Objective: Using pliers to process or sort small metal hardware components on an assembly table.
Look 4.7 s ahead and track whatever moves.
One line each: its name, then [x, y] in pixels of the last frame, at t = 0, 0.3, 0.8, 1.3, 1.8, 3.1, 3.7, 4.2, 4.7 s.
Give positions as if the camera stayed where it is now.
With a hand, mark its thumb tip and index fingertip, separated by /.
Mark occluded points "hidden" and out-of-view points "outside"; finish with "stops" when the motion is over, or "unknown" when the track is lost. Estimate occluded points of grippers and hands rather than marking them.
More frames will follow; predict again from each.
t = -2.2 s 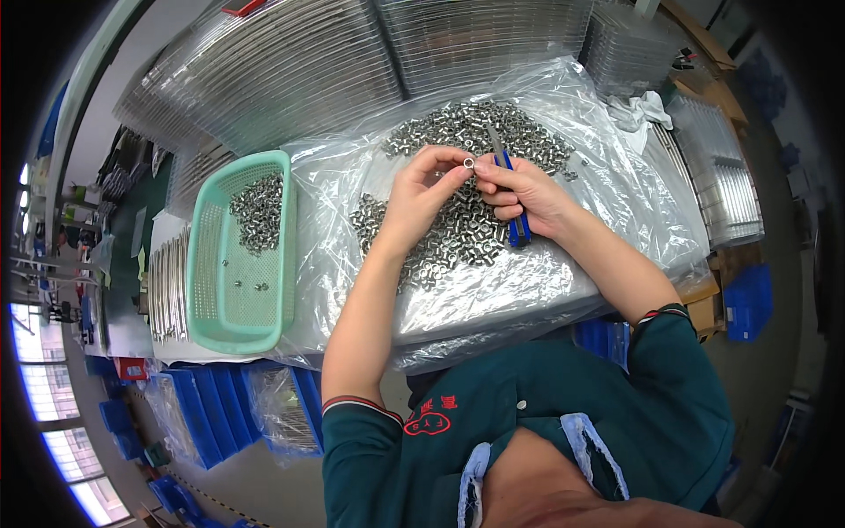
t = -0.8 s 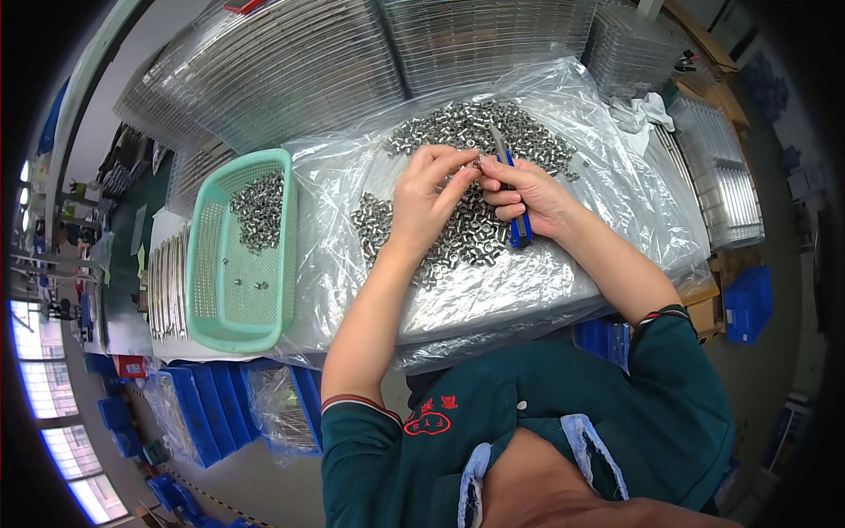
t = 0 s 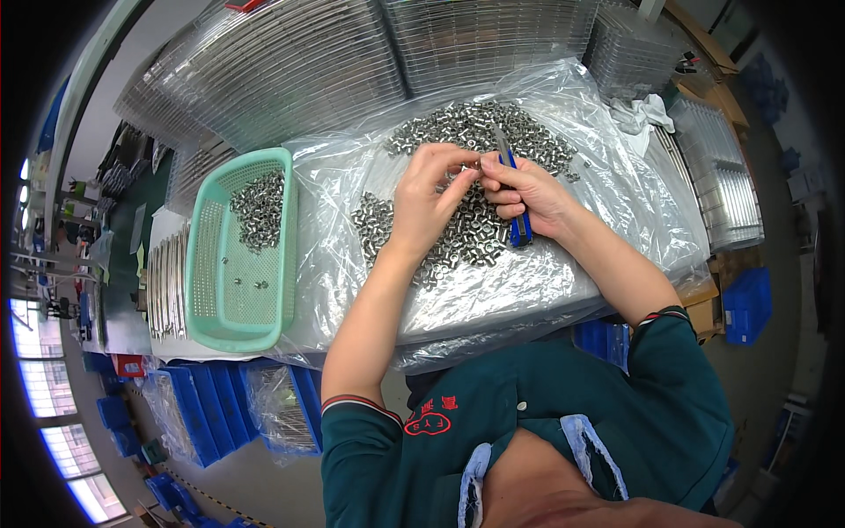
left hand: [475, 173]/[473, 156] [477, 174]/[475, 156] [267, 161]/[281, 143] [397, 153]/[384, 151] [460, 158]/[448, 127] [474, 169]/[470, 157] [453, 157]/[447, 144] stops
right hand: [486, 159]/[485, 166] [488, 158]/[488, 171] [492, 154]/[466, 164] [489, 154]/[465, 164] [488, 159]/[470, 167] [488, 157]/[490, 171] [498, 151]/[481, 135] [486, 172]/[476, 151] [494, 160]/[486, 140]

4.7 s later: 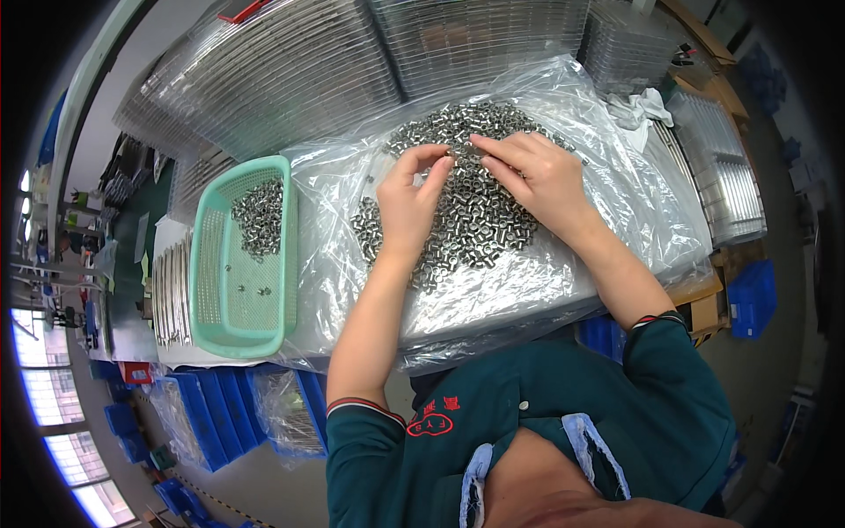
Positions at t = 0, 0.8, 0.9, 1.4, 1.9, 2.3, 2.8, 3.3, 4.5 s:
small metal elbow fitting: [453, 152] [463, 156] [468, 162] [474, 161] [474, 167] hidden hidden hidden hidden
small metal elbow fitting: [370, 180] [370, 180] [370, 180] [370, 180] [370, 180] [370, 180] [420, 172] [470, 168] [475, 167]
left hand: [447, 160]/[444, 152] [460, 165]/[453, 141] [465, 168]/[455, 140] [469, 169]/[470, 153] [473, 175]/[467, 152] [261, 162]/[273, 146] [376, 178]/[371, 174] [466, 174]/[469, 158] [470, 177]/[466, 164]
right hand: [490, 161]/[481, 141] [481, 163]/[476, 177] [482, 161]/[486, 179] [484, 159]/[485, 170] [483, 161]/[470, 173] [485, 161]/[465, 165] [486, 160]/[468, 164] [480, 165]/[482, 175] [483, 161]/[486, 176]

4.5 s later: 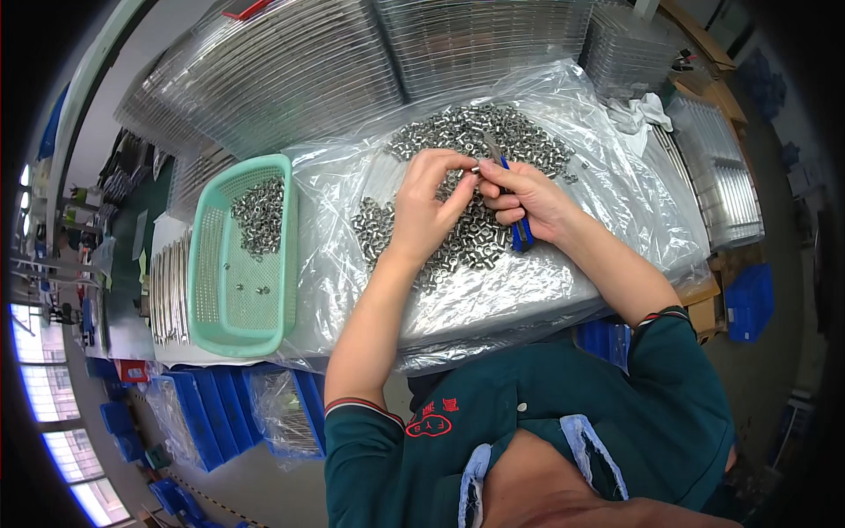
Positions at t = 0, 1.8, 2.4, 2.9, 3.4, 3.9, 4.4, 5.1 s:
small metal elbow fitting: [475, 169] [455, 154] [475, 168] [279, 154] [267, 264] stops
left hand: [471, 179]/[467, 165] [452, 164]/[450, 146] [472, 177]/[472, 157] [285, 161]/[299, 142] [400, 156]/[401, 148] [411, 171]/[410, 163] [467, 176]/[472, 162] [446, 160]/[446, 151]
right hand: [484, 162]/[486, 178] [490, 153]/[469, 161] [486, 161]/[483, 177] [487, 162]/[465, 168] [494, 149]/[480, 165] [484, 163]/[471, 173] [481, 169]/[482, 178] [484, 159]/[469, 176]

